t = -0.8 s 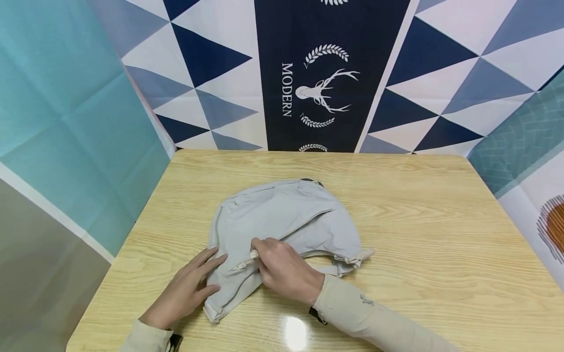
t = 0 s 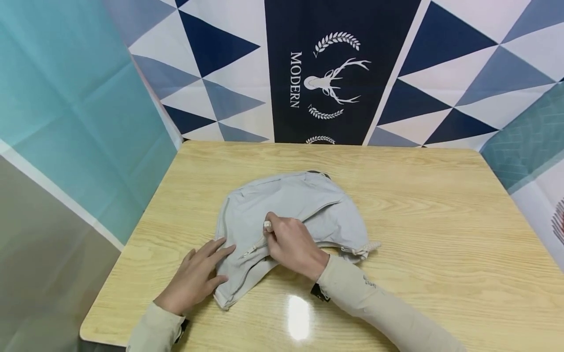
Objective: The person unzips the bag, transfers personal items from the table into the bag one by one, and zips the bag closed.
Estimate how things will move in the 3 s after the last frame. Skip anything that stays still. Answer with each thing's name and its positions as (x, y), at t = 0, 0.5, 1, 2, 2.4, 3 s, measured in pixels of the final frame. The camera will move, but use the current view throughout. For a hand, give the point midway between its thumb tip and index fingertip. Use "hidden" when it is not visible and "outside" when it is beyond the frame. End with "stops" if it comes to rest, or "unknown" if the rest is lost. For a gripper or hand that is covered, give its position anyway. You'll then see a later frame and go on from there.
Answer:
left hand: (240, 264) (248, 260) (261, 260) (256, 273) (254, 270) (243, 263)
right hand: (275, 233) (275, 249) (277, 253) (322, 207) (356, 190) (381, 191)

